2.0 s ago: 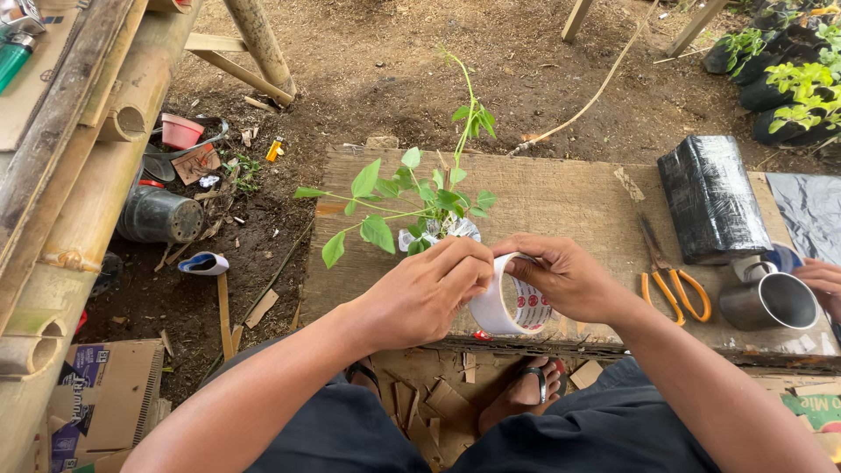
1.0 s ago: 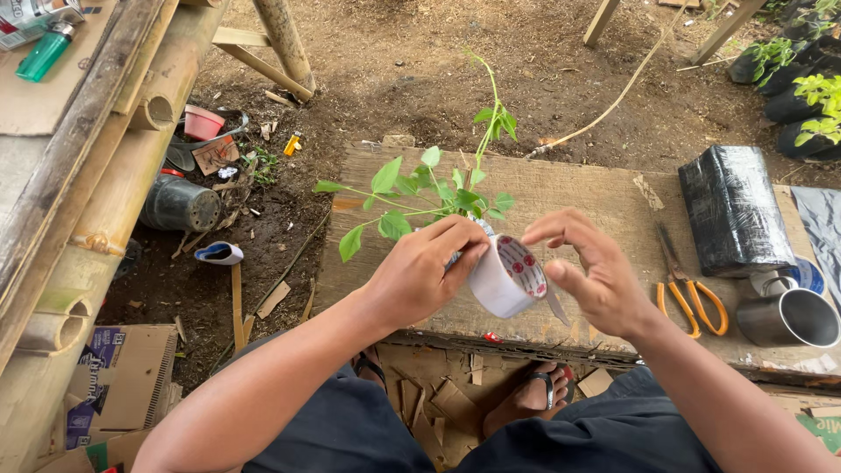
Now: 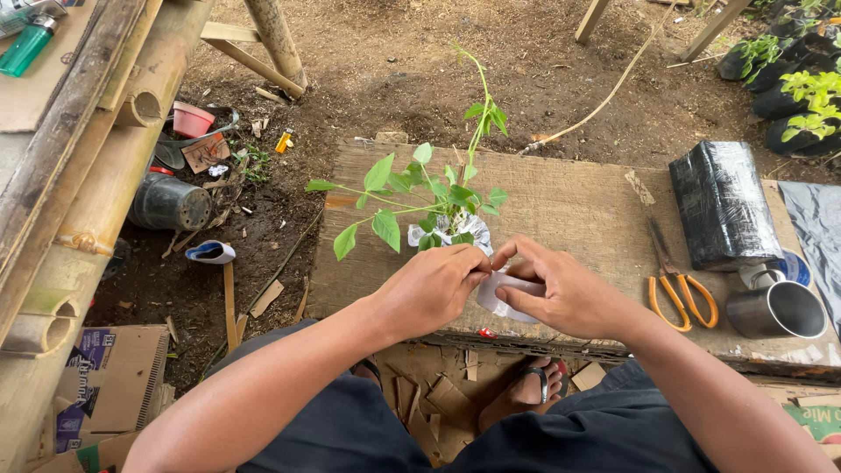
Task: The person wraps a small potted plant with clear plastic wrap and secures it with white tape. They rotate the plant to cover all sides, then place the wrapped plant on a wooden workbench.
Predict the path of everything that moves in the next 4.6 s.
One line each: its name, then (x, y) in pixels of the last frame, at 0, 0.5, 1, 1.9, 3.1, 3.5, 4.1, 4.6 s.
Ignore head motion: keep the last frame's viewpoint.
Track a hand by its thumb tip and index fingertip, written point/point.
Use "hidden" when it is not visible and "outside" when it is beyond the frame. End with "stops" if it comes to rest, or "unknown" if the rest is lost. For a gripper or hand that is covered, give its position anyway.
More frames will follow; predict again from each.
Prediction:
roll of white tape: (509, 297) (507, 288) (522, 323) (434, 319) (465, 313) (468, 316) (435, 302) (418, 309)
left hand: (481, 277)/(484, 270) (477, 280)/(478, 272) (498, 307)/(488, 306) (396, 278)/(391, 277) (421, 268)/(428, 263) (421, 269)/(422, 275) (399, 244)/(403, 254) (385, 243)/(373, 248)
right hand: (501, 292)/(497, 267) (494, 283)/(494, 263) (502, 289)/(501, 289) (441, 334)/(444, 321) (471, 335)/(468, 331) (474, 337)/(469, 329) (446, 341)/(440, 292) (416, 322)/(411, 313)

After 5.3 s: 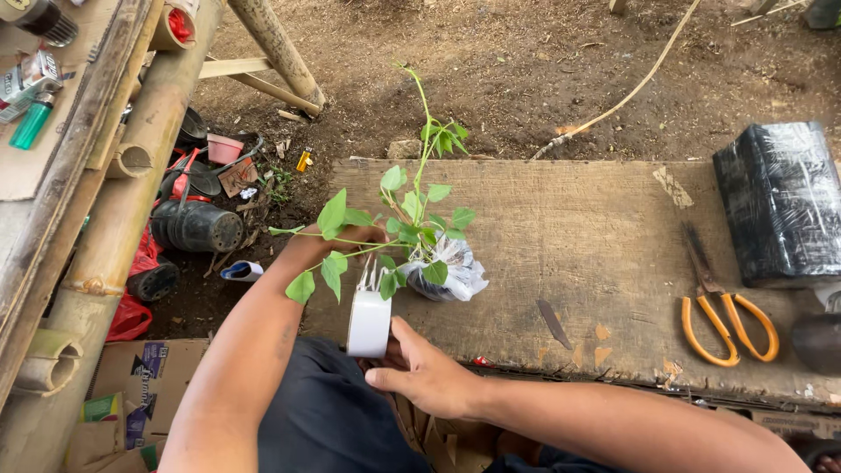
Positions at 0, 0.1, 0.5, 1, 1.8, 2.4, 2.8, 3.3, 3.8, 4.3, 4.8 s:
roll of white tape: (369, 323) (374, 325) (387, 319) (421, 328) (495, 314) (507, 284) (489, 307) (468, 313) (458, 321) (462, 333) (482, 339)
small leafy plant in plastic-wrapped pot: (438, 254) (438, 254) (438, 254) (438, 256) (441, 255) (439, 253) (444, 251) (440, 248) (443, 251) (453, 259) (460, 269)
left hand: (392, 236)/(380, 250) (398, 236)/(384, 244) (403, 214)/(404, 230) (406, 220)/(412, 228) (425, 247)/(421, 255) (425, 251)/(425, 253) (430, 226)/(438, 237) (426, 218)/(429, 231) (431, 221)/(433, 222) (436, 237)/(434, 240) (440, 239)/(434, 252)
right hand: (370, 378)/(362, 322) (374, 385)/(365, 329) (386, 377)/(377, 310) (430, 354)/(414, 335) (494, 293)/(493, 309) (488, 271)/(504, 283) (483, 305)/(490, 310) (458, 307)/(466, 315) (452, 316)/(450, 318) (458, 332)/(456, 338) (467, 306)/(469, 332)

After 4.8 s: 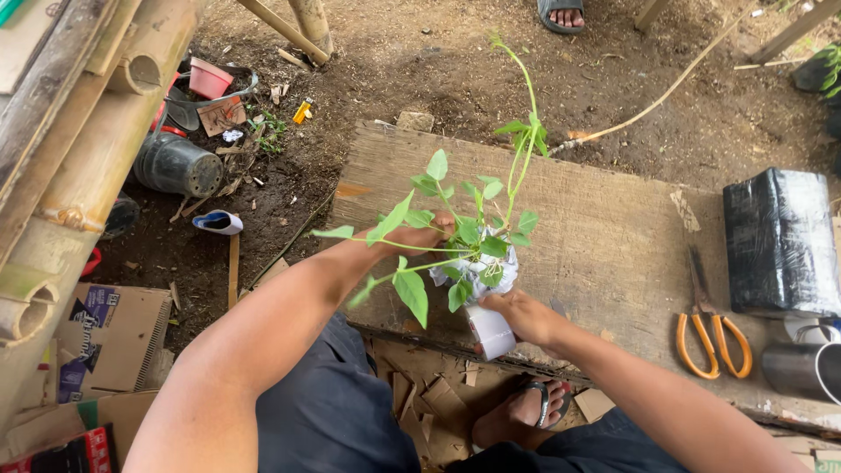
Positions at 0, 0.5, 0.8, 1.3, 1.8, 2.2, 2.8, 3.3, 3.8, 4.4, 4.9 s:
roll of white tape: (490, 330) (483, 317) (476, 316) (478, 311) (482, 330) (486, 335) (489, 343) (488, 340) (490, 338) (491, 341) (487, 370)
small dark cutter blade: (565, 323) (565, 323) (565, 323) (565, 323) (565, 323) (560, 319) (554, 313) (499, 319) (521, 311) hidden hidden
left hand: (457, 224)/(448, 236) (454, 230)/(447, 237) (432, 209)/(424, 206) (495, 284)/(468, 224) (502, 286)/(474, 222) (499, 344)/(467, 297) (503, 344)/(473, 280) (502, 339)/(480, 315) (504, 340)/(491, 307) (504, 339)/(494, 306) (507, 364)/(492, 336)
right hand: (481, 296)/(476, 321) (476, 287)/(467, 303) (472, 284)/(460, 289) (470, 335)/(477, 327) (475, 315)/(496, 322) (506, 363)/(493, 314) (560, 318)/(565, 298) (517, 316)/(504, 305) (527, 306)/(533, 297) (468, 294)/(479, 231) (464, 297)/(480, 228)

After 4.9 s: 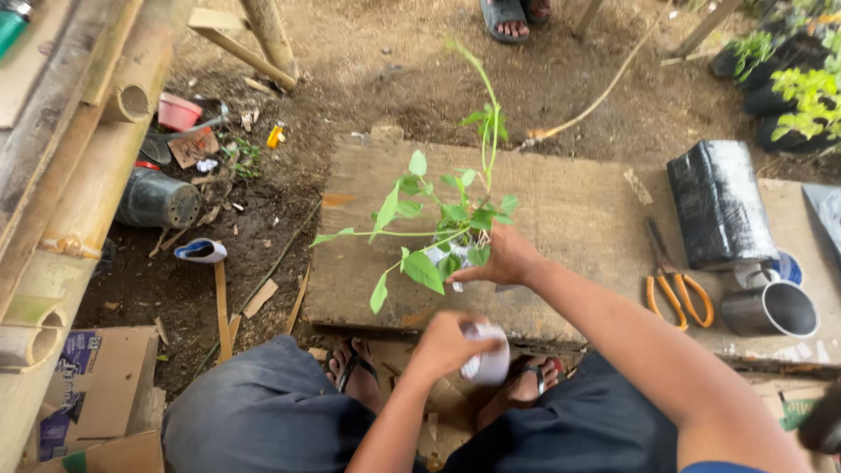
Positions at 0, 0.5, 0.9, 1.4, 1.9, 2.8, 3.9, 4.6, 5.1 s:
roll of white tape: (485, 352) (488, 394) (465, 377) (435, 320) (461, 360) (455, 364) (519, 323) (524, 285) (520, 290)
left hand: (502, 342)/(485, 321) (508, 402)/(496, 367) (487, 382)/(454, 284) (422, 287)/(411, 265) (470, 326)/(437, 268) (467, 329)/(437, 275) (434, 270)/(420, 250) (435, 228)/(420, 221) (437, 231)/(420, 223)
right hand: (455, 288)/(461, 223) (457, 288)/(457, 227) (471, 296)/(491, 267) (467, 351)/(460, 325) (469, 296)/(457, 256) (513, 271)/(510, 272) (506, 315)/(514, 326) (529, 276)/(522, 281) (518, 277)/(513, 282)

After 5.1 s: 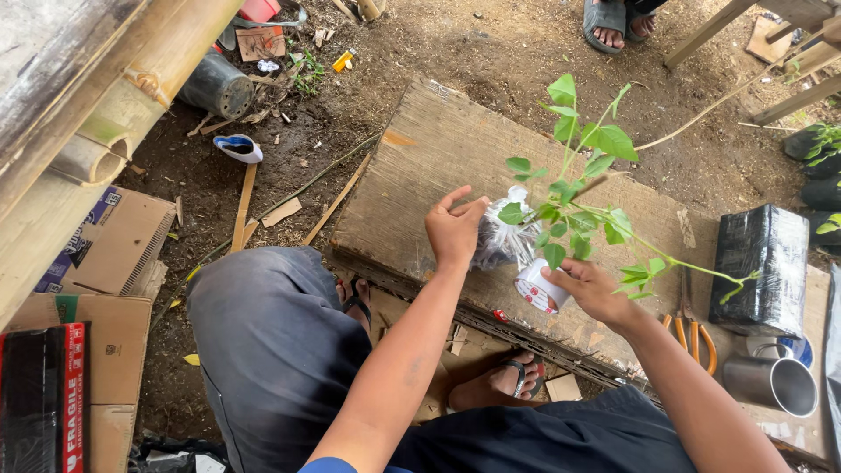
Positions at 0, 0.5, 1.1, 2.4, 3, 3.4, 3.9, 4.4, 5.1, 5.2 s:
roll of white tape: (543, 285) (516, 287) (482, 288) (511, 311) (508, 311) (510, 310) (511, 311) (510, 311) (478, 355) (460, 335)
left hand: (485, 202)/(469, 189) (477, 207)/(456, 191) (517, 260)/(502, 199) (513, 315)/(498, 263) (510, 309)/(497, 281) (511, 310)/(503, 285) (513, 309)/(507, 286) (518, 307)/(513, 282) (494, 355)/(495, 324) (476, 334)/(477, 287)
right hand: (546, 272)/(536, 276) (510, 267)/(510, 282) (479, 274)/(477, 282) (549, 283)/(547, 265) (548, 291)/(546, 272) (549, 292)/(532, 281) (532, 285)/(521, 274) (501, 270)/(531, 204) (518, 257)/(528, 217) (525, 261)/(541, 223)

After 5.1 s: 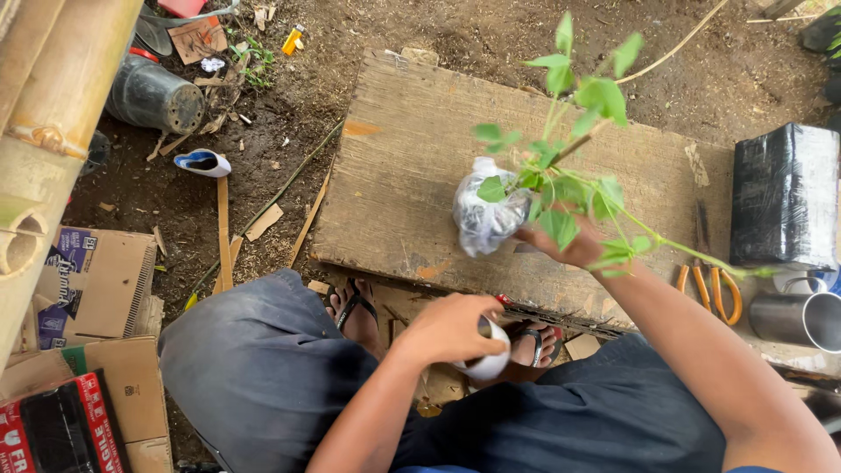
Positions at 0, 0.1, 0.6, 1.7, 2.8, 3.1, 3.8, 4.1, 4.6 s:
roll of white tape: (485, 348) (462, 332) (477, 320) (541, 264) (527, 252) (495, 254) (495, 282) (501, 288) (504, 286)
left hand: (501, 348)/(498, 311) (478, 330)/(473, 276) (493, 319)/(492, 256) (431, 187)/(420, 175) (460, 181)/(433, 175) (445, 176)/(438, 153) (509, 234)/(480, 167) (495, 259)/(459, 231) (512, 284)/(481, 233)
right hand: (514, 231)/(518, 187) (523, 235)/(534, 190) (506, 237)/(550, 168) (546, 253)/(541, 266) (523, 241)/(521, 251) (497, 239)/(490, 249) (493, 267)/(496, 273) (509, 260)/(498, 273) (537, 257)/(540, 247)

